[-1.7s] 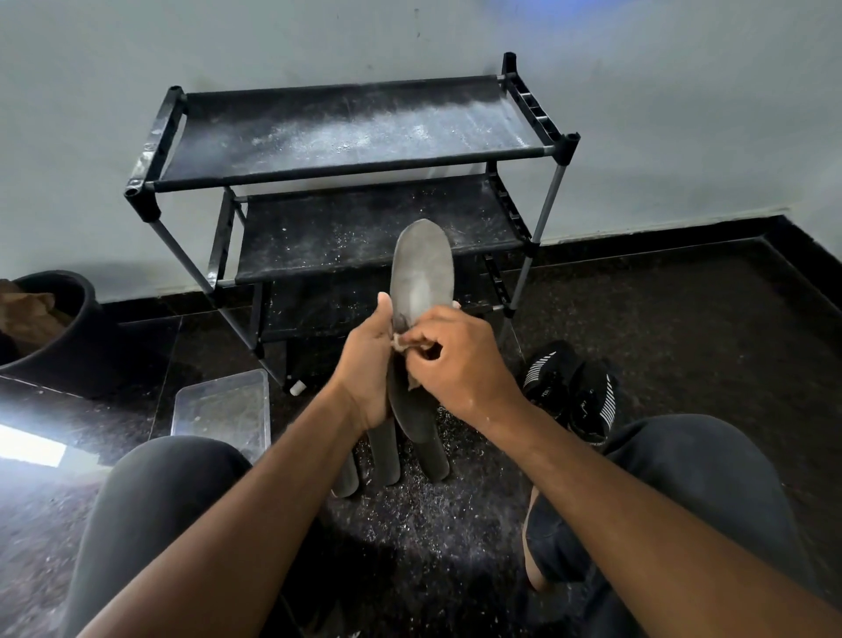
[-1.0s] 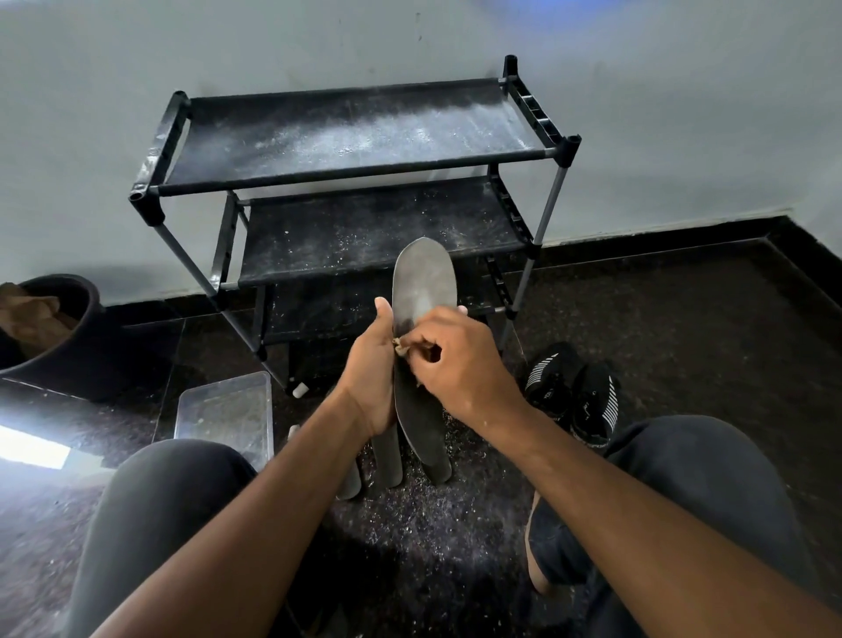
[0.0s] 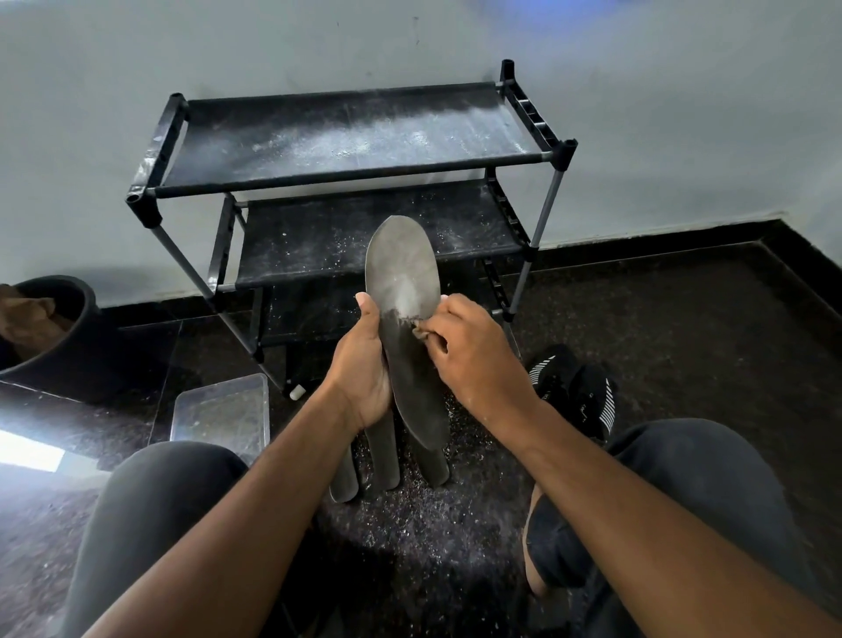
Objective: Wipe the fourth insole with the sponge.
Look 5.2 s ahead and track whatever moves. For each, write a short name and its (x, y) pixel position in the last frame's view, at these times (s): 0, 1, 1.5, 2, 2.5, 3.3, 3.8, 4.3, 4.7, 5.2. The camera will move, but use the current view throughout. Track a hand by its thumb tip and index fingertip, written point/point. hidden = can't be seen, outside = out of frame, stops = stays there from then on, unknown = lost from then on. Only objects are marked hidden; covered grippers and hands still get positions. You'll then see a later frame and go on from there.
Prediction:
grey shoe insole: (405, 334) (403, 340) (409, 345) (414, 342) (398, 323) (402, 296) (399, 299) (391, 275) (396, 291) (401, 299)
small beige sponge piece: (420, 329) (409, 341) (416, 332) (435, 313) (409, 337) (404, 348) (404, 367) (416, 340) (420, 327) (404, 338)
left hand: (362, 295)/(420, 311) (376, 297)/(427, 319) (382, 301)/(430, 324) (379, 300)/(428, 321) (361, 288)/(421, 305) (366, 290)/(417, 305) (364, 294)/(419, 315) (361, 292)/(417, 307) (370, 290)/(417, 304) (372, 293)/(423, 307)
right hand: (425, 331)/(424, 331) (416, 348)/(408, 341) (420, 333)/(416, 328) (439, 312)/(432, 308) (414, 337)/(407, 332) (411, 349)/(400, 343) (410, 371)/(402, 364) (421, 341)/(416, 334) (426, 327)/(421, 315) (408, 337)/(405, 325)

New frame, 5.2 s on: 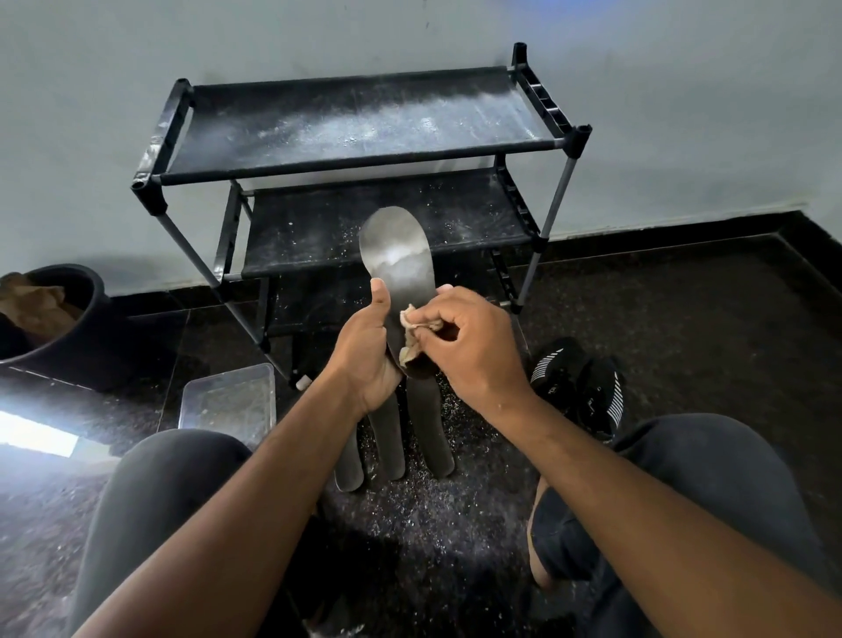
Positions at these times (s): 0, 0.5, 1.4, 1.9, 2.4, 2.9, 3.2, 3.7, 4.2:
grey shoe insole: (408, 289) (397, 289) (432, 288) (427, 324) (416, 362) (415, 369) (442, 383) (429, 377) (420, 370)
small beige sponge piece: (410, 329) (415, 328) (427, 309) (421, 335) (404, 349) (406, 349) (430, 319) (412, 343) (412, 352)
left hand: (378, 283)/(430, 298) (369, 282)/(435, 292) (405, 304)/(449, 311) (399, 297)/(447, 319) (378, 286)/(444, 317) (380, 293)/(441, 318) (411, 312)/(467, 330) (396, 307)/(460, 326) (387, 294)/(450, 316)
right hand: (415, 328)/(411, 316) (425, 324)/(416, 319) (432, 309)/(426, 299) (427, 328)/(420, 333) (412, 345)/(401, 340) (413, 354)/(402, 348) (436, 312)/(430, 311) (419, 341)/(417, 342) (421, 354)/(413, 350)

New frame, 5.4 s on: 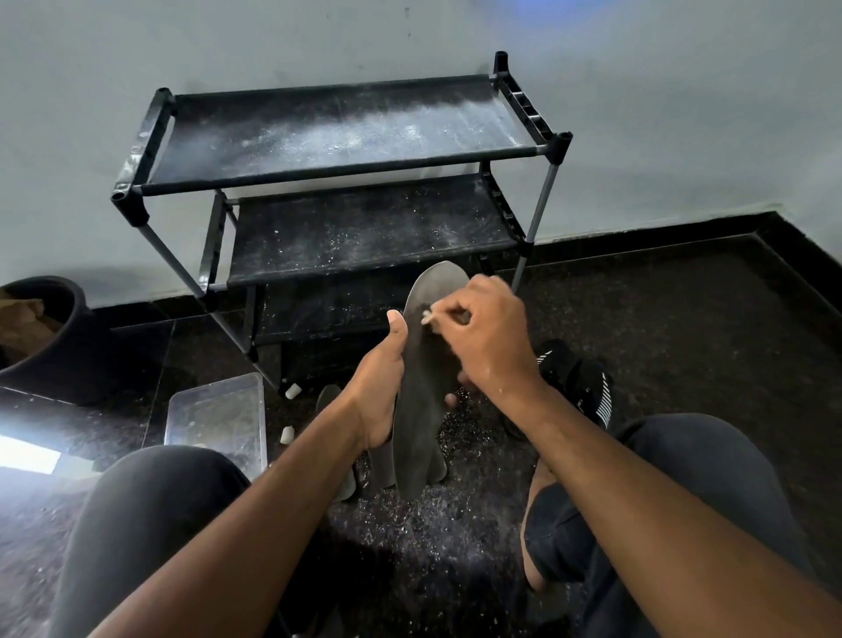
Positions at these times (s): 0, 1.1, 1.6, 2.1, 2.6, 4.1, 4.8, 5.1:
grey shoe insole: (422, 378) (419, 368) (411, 365) (402, 357) (416, 369) (398, 365) (391, 337) (413, 306)
small beige sponge piece: (428, 317) (429, 313) (426, 332) (422, 325) (429, 332) (389, 348) (384, 358) (412, 319)
left hand: (396, 308)/(459, 334) (384, 301)/(448, 326) (381, 300)/(430, 331) (373, 292)/(423, 325) (388, 299)/(433, 335) (369, 289)/(417, 314) (357, 280)/(418, 307) (380, 298)/(437, 310)
right hand: (436, 312)/(438, 312) (439, 313)/(437, 312) (424, 338)/(422, 340) (425, 338)/(422, 312) (435, 323)/(431, 321) (403, 348)/(402, 346) (396, 355)/(400, 357) (422, 322)/(420, 310)

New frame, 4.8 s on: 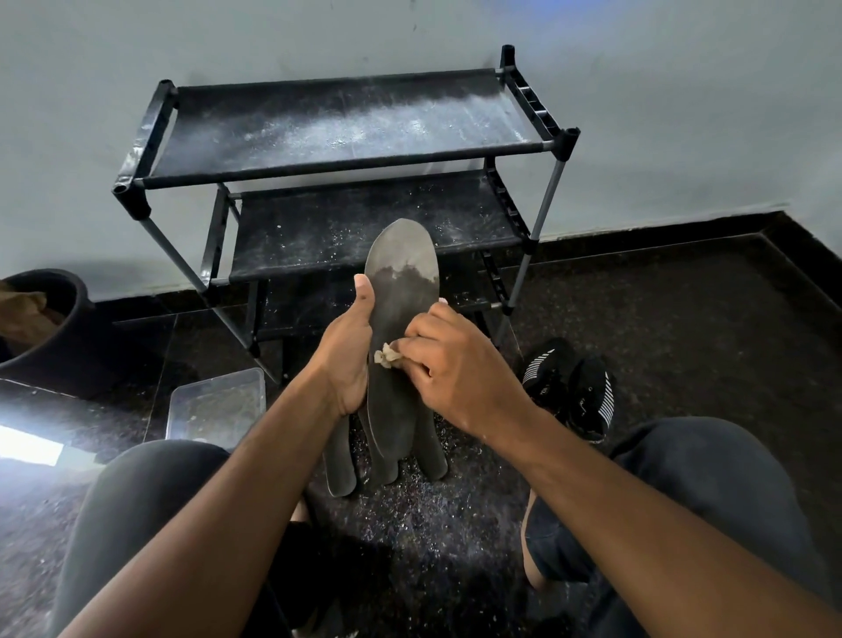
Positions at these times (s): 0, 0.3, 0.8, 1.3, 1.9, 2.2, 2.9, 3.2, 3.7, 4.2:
grey shoe insole: (393, 334) (416, 303) (421, 330) (421, 339) (407, 312) (409, 303) (410, 302) (393, 300) (387, 297) (386, 300)
small beige sponge piece: (387, 355) (415, 316) (419, 314) (415, 326) (401, 342) (392, 354) (393, 345) (393, 367) (388, 352) (403, 364)
left hand: (360, 276)/(421, 304) (383, 294)/(441, 307) (391, 299)/(447, 318) (396, 300)/(450, 317) (377, 290)/(438, 311) (367, 287)/(426, 306) (369, 286)/(431, 304) (354, 281)/(421, 292) (349, 281)/(418, 286) (344, 282)/(411, 286)
right hand: (399, 353)/(402, 354) (425, 320)/(424, 307) (428, 314)/(428, 309) (422, 327)/(418, 321) (404, 348)/(405, 339) (399, 362)/(396, 359) (397, 348)/(392, 341) (399, 367)/(394, 362) (394, 356)/(390, 350) (408, 362)/(397, 355)

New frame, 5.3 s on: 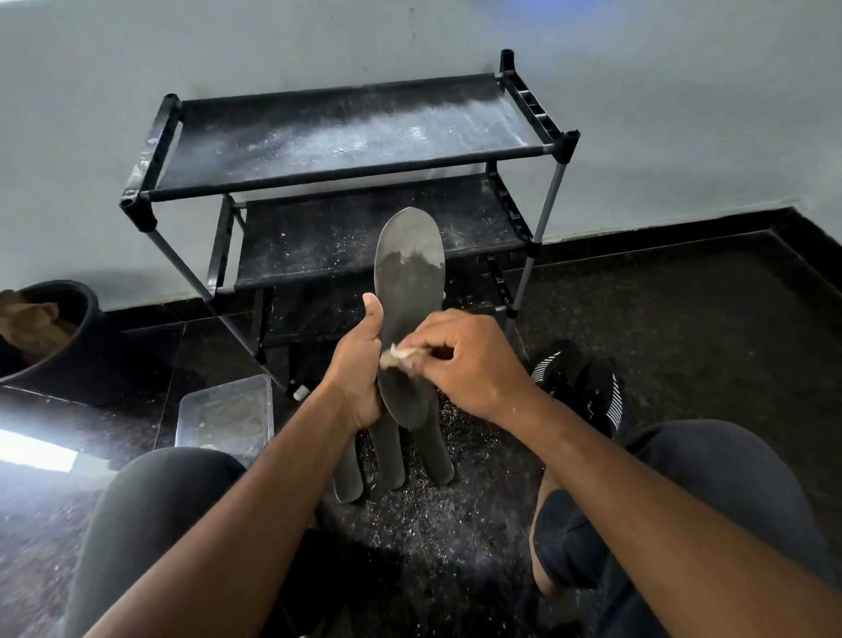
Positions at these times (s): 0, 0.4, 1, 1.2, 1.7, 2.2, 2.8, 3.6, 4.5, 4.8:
grey shoe insole: (408, 317) (399, 328) (404, 336) (416, 358) (423, 388) (429, 404) (437, 411) (425, 409) (425, 404) (428, 401)
small beige sponge piece: (396, 357) (398, 367) (400, 366) (417, 326) (423, 329) (427, 328) (452, 303) (427, 323) (434, 328) (454, 310)
left hand: (371, 293)/(431, 315) (362, 282)/(428, 301) (371, 296)/(431, 316) (392, 303)/(438, 322) (395, 307)/(453, 331) (410, 319)/(465, 342) (434, 325)/(486, 347) (418, 319)/(471, 347) (415, 311)/(456, 336) (416, 318)/(454, 336)
right hand: (406, 359)/(398, 349) (410, 367)/(394, 362) (406, 367)/(393, 363) (429, 328)/(422, 318) (434, 328)/(429, 321) (439, 321)/(430, 319) (460, 301)/(460, 292) (439, 328)/(434, 326) (446, 333)/(441, 332) (465, 312)/(461, 310)

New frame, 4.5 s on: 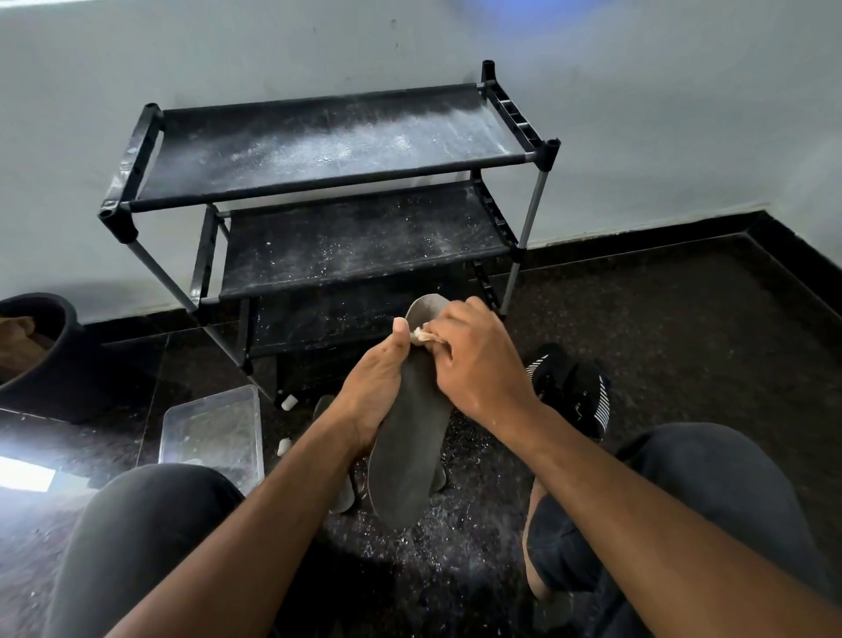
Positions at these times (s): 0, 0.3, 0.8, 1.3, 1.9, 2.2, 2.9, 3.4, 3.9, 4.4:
grey shoe insole: (414, 412) (418, 408) (409, 407) (401, 396) (397, 393) (397, 394) (416, 432) (417, 436) stops
small beige sponge piece: (422, 335) (441, 317) (426, 329) (423, 340) (445, 317) (418, 345) (428, 330) (440, 318) stops
left hand: (403, 319)/(444, 342) (404, 325)/(442, 342) (394, 319)/(435, 338) (383, 313)/(422, 330) (381, 313)/(418, 331) (384, 303)/(424, 330) (423, 344)/(444, 346) (432, 351)/(453, 348) (427, 350)/(447, 324) (431, 355)/(453, 334)
right hand: (434, 340)/(429, 339) (453, 319)/(449, 316) (434, 334)/(427, 329) (435, 338)/(428, 332) (456, 316)/(450, 309) (427, 343)/(422, 341) (437, 332)/(431, 327) (454, 315)/(446, 311) (461, 314)/(453, 316) (457, 315)/(451, 316)

